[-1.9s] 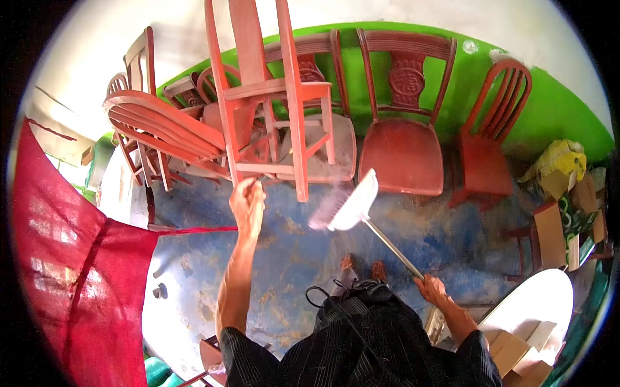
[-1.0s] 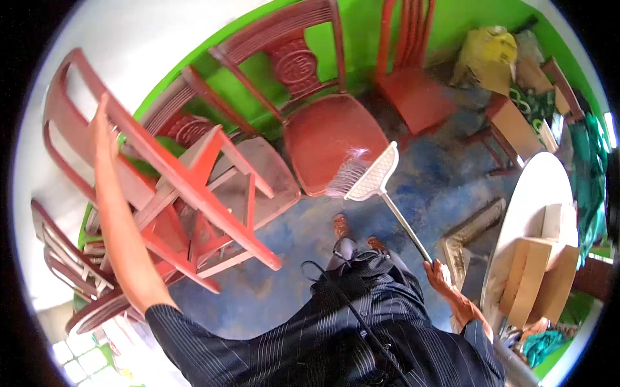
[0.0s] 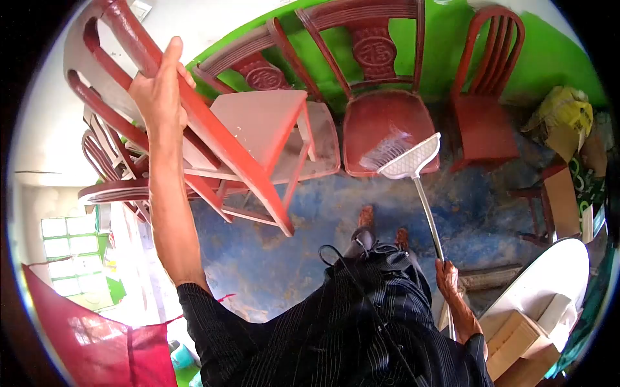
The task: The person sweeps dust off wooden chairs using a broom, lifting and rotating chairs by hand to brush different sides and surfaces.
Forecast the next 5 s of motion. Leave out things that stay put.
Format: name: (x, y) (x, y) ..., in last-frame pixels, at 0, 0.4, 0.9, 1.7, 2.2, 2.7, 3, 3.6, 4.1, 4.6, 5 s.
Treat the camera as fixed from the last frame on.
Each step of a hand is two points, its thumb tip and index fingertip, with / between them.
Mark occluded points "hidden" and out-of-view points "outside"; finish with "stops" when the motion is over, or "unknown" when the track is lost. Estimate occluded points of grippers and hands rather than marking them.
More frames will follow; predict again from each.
broom with white head and purple bristles: (425, 205) (429, 212) (440, 235) (448, 278) (467, 281) (483, 265) (482, 274) (478, 282) (522, 182) (453, 312) (481, 246)
red wooden chair with a wide back slat: (225, 145) (216, 181) (303, 167) (608, 197) (607, 173) (582, 105) (568, 107) (558, 117) (566, 114) (548, 130) (554, 126)
left hand: (183, 46)/(181, 57) (192, 113)/(188, 125) outside/(119, 9) unknown
right hand: (438, 261)/(443, 269) (446, 261)/(450, 267) (447, 290)/(450, 297) (446, 317)/(447, 323) (464, 300)/(462, 309) (463, 294)/(451, 308) (460, 304)/(447, 315) (447, 320)/(435, 327) (517, 248)/(512, 258) (436, 348)/(427, 354) (451, 315)/(443, 323)

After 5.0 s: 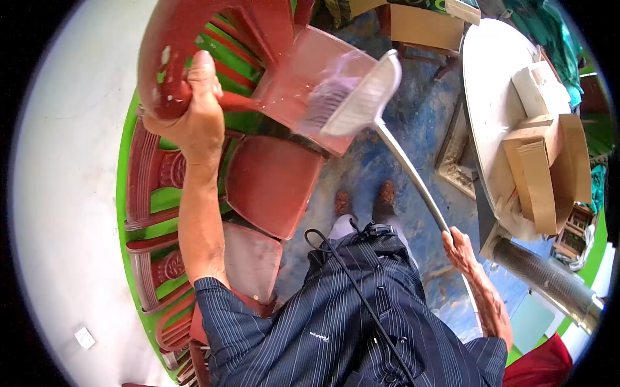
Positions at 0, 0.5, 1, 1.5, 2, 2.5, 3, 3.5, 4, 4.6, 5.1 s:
broom with white head and purple bristles: (407, 166) (449, 113) (445, 100) (450, 113) (454, 191) (386, 129) (419, 75) (406, 113) (441, 218) (415, 202) (425, 123)
red wooden chair with a wide back slat: (281, 75) (285, 90) (314, 88) (336, 96) (291, 99) (267, 127) (274, 93) (284, 96) (292, 86) (349, 69) (374, 92)
left hand: (198, 56)/(186, 48) (228, 101)/(215, 93) (243, 104)/(234, 111) (260, 118)/(249, 110) (226, 112)/(208, 101) (195, 120)/(165, 100) (190, 128)/(181, 115) (197, 132)/(195, 127) (196, 125)/(195, 122) (304, 31)/(302, 31) (356, 60)/(352, 55)
right hand: (448, 237)/(451, 245) (461, 158)/(459, 178) (463, 143)/(465, 156) (462, 145)/(464, 168) (474, 247)/(475, 258) (434, 204)/(437, 212) (432, 179)/(440, 180) (432, 158)/(435, 176) (457, 251)/(458, 264) (440, 243)/(443, 247) (435, 160)/(432, 167)

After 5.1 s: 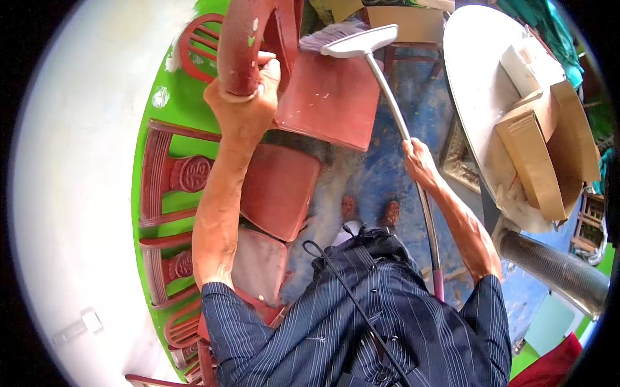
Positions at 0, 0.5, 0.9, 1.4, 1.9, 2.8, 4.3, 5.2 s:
broom with white head and purple bristles: (395, 111) (409, 175) (436, 200) (428, 136) (418, 226) (433, 220) (428, 196) (426, 190)
red wooden chair with a wide back slat: (291, 82) (283, 88) (288, 82) (297, 72) (289, 68) (307, 84) (341, 105) (330, 98)
left hand: (269, 62)/(267, 59) (252, 51)/(254, 48) (243, 25)/(247, 23) (242, 7)/(241, 4) outside outside (333, 5)/(326, 11) (355, 65)/(344, 68)
right hand: (409, 146)/(410, 154) (451, 226)/(454, 226) (455, 243)/(458, 248) (439, 168)/(435, 183) (436, 252)/(434, 266) (441, 246)/(437, 260) (436, 231)/(432, 244) (435, 219)/(434, 236)

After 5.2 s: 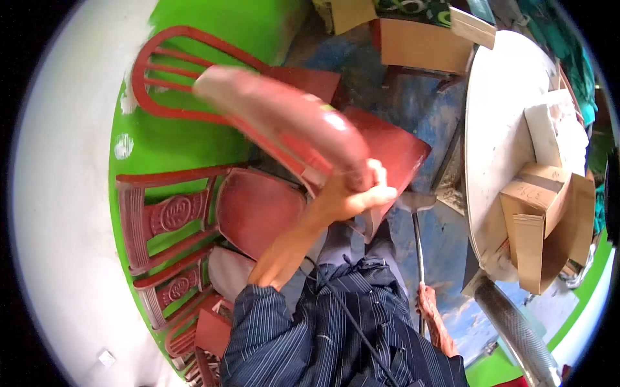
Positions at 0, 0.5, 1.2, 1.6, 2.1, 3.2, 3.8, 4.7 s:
broom with white head and purple bristles: (419, 250) (446, 244) (425, 239) (428, 226) (423, 207) (371, 167) (352, 142) (308, 108)
red wooden chair with a wide back slat: (334, 155) (350, 211) (288, 190) (251, 124) (234, 101) (242, 73) stops
left hand: (388, 193)/(374, 197) (356, 318)/(333, 333) unknown
right hand: (423, 281)/(420, 294) (441, 286)/(434, 298) (426, 266)/(421, 276) (431, 254)/(430, 268) (427, 237)/(425, 251) (398, 207)/(402, 220) (374, 160)/(383, 171) (355, 141)/(366, 144)

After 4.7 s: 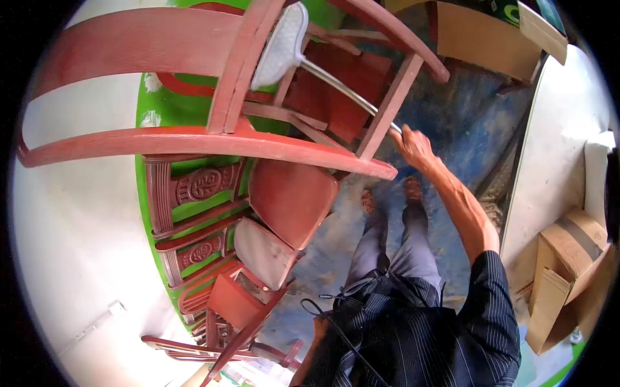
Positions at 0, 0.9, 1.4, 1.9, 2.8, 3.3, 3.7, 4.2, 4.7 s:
broom with white head and purple bristles: (344, 90) (404, 142) (411, 170) (427, 143) (353, 86) (361, 108) (371, 100) (352, 135) (397, 214)
red wooden chair with a wide back slat: (237, 58) (237, 58) (243, 45) (243, 46) (242, 44) (240, 49) (238, 50) (241, 58) (219, 128)
left hand: (330, 315)/(333, 311) (138, 212)/(125, 188) (109, 129)/(103, 130) (111, 130)/(105, 131) (112, 126)/(109, 125) (110, 129)/(107, 129) (109, 130)/(110, 128) (110, 132)/(104, 131) (110, 145)/(109, 149)
right hand: (394, 136)/(406, 140) (437, 194)/(445, 194) (448, 228)/(455, 227) (458, 206)/(466, 200) (396, 129)/(404, 129) (412, 162)/(421, 162) (415, 145)/(425, 147) (391, 182)/(401, 182) (408, 249)/(417, 264)

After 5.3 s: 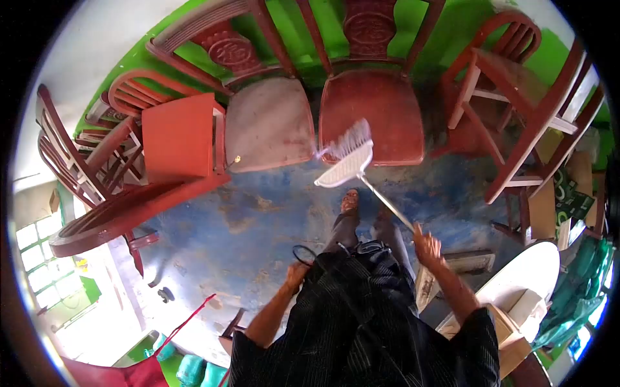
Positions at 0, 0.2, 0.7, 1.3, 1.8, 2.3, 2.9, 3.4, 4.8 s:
broom with white head and purple bristles: (386, 203) (391, 148) (426, 174) (252, 136) (352, 124) (300, 108) (418, 121) (216, 128) (209, 160)
left hand: (313, 256)/(313, 259) (305, 283)/(308, 285) (320, 289)/(322, 292) (296, 270)/(295, 272) (271, 262)/(270, 265) (263, 266)/(269, 270) (277, 277)/(275, 278) (256, 279)/(257, 281) (258, 292)/(261, 291)
right hand: (417, 244)/(420, 231) (421, 192)/(422, 176) (438, 204)/(445, 191) (286, 181)/(298, 192) (361, 177)/(359, 184) (313, 160)/(320, 161) (404, 164)/(410, 163) (230, 165)/(241, 159) (227, 185)/(242, 186)

